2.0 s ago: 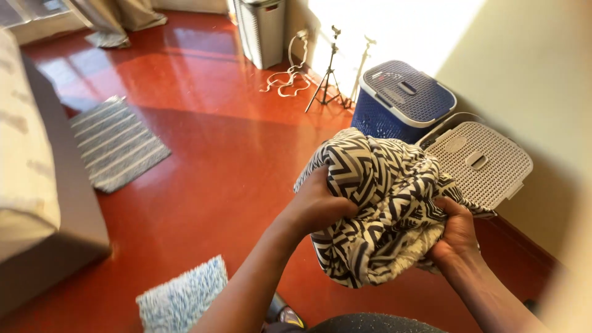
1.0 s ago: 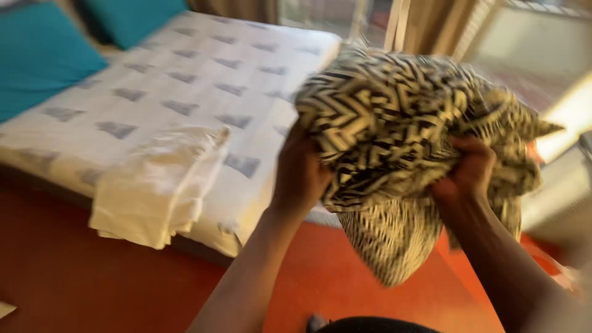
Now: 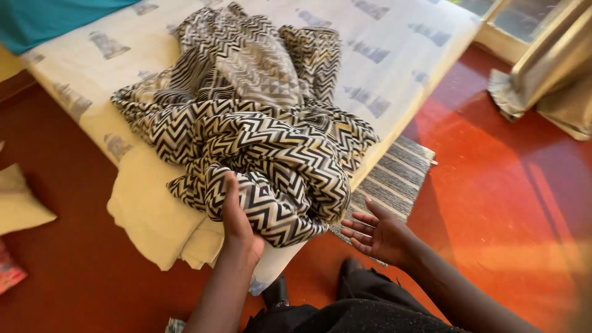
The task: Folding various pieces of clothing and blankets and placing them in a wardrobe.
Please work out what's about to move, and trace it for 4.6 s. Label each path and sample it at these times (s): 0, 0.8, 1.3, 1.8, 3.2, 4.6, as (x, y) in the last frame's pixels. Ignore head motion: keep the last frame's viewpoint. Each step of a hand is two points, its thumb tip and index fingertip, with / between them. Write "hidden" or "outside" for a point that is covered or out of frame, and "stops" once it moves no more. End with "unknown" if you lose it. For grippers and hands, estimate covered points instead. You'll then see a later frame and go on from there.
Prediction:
black and white zigzag cloth: (250, 134) (306, 174) (306, 179) (281, 196) (271, 208) (244, 186)
left hand: (236, 176)/(246, 178) (261, 226)/(254, 213) (251, 259)/(221, 250) (228, 262)/(226, 267) (209, 309)/(218, 297) (143, 274)/(153, 256)
right hand: (368, 201)/(354, 215) (398, 139)/(383, 137) (420, 181)/(405, 174) (386, 186)/(374, 199) (389, 195)/(380, 195) (345, 125)/(336, 123)

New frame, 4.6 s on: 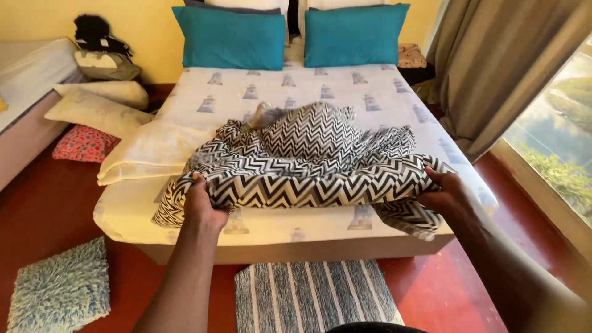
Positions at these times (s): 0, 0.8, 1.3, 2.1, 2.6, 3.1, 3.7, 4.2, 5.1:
black and white zigzag cloth: (305, 165) (304, 205) (321, 210) (317, 204) (315, 185) (319, 212) (326, 197) (369, 236) (352, 222)
left hand: (197, 179)/(211, 173) (199, 256)/(217, 251) (289, 273)/(293, 240) (272, 259)/(282, 253) (325, 277)/(336, 244) (307, 194)/(315, 211) (353, 233)/(356, 225) (330, 237)/(319, 243) (381, 255)/(385, 277)
right hand: (429, 167)/(420, 162) (438, 256)/(418, 256) (370, 214)/(379, 222) (341, 254)/(339, 244) (319, 235)/(325, 233) (355, 310)/(340, 279) (338, 216)/(356, 193) (428, 252)/(416, 254) (409, 241)/(391, 243)

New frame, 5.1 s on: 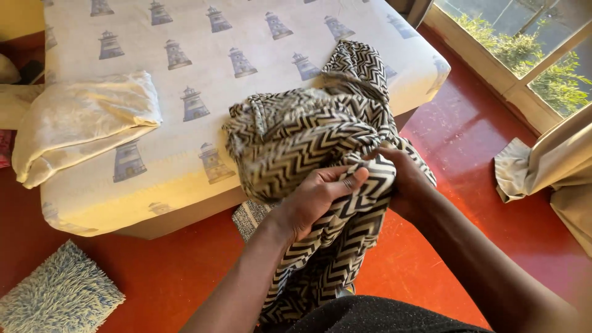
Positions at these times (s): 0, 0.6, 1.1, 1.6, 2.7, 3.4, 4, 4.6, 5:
black and white zigzag cloth: (319, 153) (367, 172) (375, 156) (381, 172) (374, 177) (368, 177) (415, 178) (420, 168) (379, 175)
left hand: (360, 172)/(369, 188) (316, 132)/(301, 138) (378, 171)/(352, 186) (350, 173)/(358, 187) (338, 178)/(332, 169) (361, 163)/(349, 171) (360, 163)/(360, 166) (439, 180)/(438, 173) (373, 186)/(365, 172)
right hand: (373, 146)/(357, 154) (437, 194)/(418, 168) (428, 176)/(412, 155) (406, 170)/(395, 151) (390, 181)/(376, 181) (384, 195)/(372, 189) (478, 180)/(468, 177) (445, 182)/(435, 179) (396, 169)/(387, 169)

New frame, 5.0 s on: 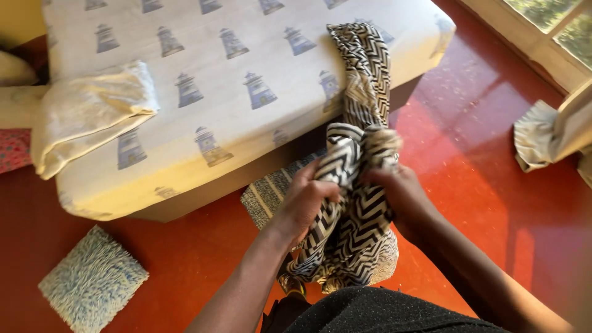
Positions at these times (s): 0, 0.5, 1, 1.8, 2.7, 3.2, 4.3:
black and white zigzag cloth: (352, 180) (340, 186) (351, 188) (326, 184) (289, 218) (337, 262) (376, 215)
left hand: (339, 194)/(336, 177) (320, 176)/(330, 147) (332, 191)/(346, 165) (270, 160)/(271, 189) (237, 188)/(248, 202) (279, 232)/(290, 218) (471, 221)/(475, 199)
right hand: (372, 173)/(365, 172) (352, 191)/(352, 179) (350, 220)/(353, 159) (357, 111)/(355, 69) (351, 203)/(332, 161) (447, 279)/(425, 236) (522, 221)/(484, 169)

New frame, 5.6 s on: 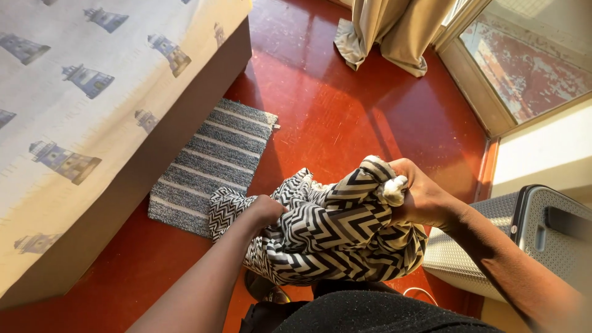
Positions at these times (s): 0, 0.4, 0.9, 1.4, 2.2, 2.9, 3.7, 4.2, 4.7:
black and white zigzag cloth: (324, 229) (317, 229) (303, 202) (234, 233) (253, 228) (256, 257) (289, 164) (350, 159) (405, 193)
left hand: (287, 210)/(290, 211) (259, 208)/(248, 208) (131, 192)/(107, 171) outside (34, 271)/(47, 245) (127, 168)/(143, 160) (199, 221)/(158, 191) (249, 162)/(216, 132) (279, 63)/(272, 53)
right hand: (383, 223)/(358, 196) (362, 215)/(355, 184) (417, 128)/(415, 122) (397, 97)/(395, 97) (371, 76)/(362, 79) (315, 162)/(291, 151) (359, 45)/(356, 47) (468, 89)/(463, 84) outside/(581, 202)

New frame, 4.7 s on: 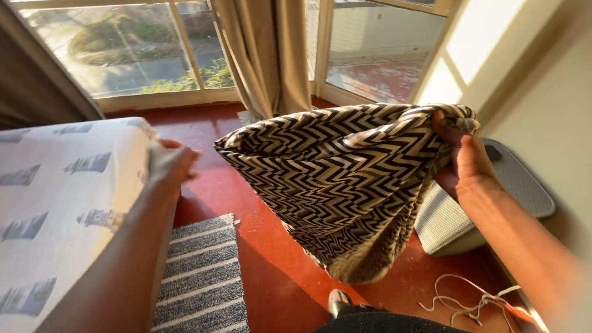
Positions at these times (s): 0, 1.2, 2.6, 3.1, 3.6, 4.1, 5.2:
black and white zigzag cloth: (347, 180) (356, 170) (280, 189) (227, 121) outside outside outside
left hand: (204, 155)/(193, 152) (240, 115)/(248, 117) (279, 161)/(291, 168) (108, 230)/(117, 240) outside outside outside
right hand: (433, 115)/(428, 122) (466, 120)/(467, 117) (303, 198)/(298, 200) (161, 171)/(148, 161) (164, 243)/(163, 240) (190, 244)/(187, 238) (200, 241)/(197, 246)

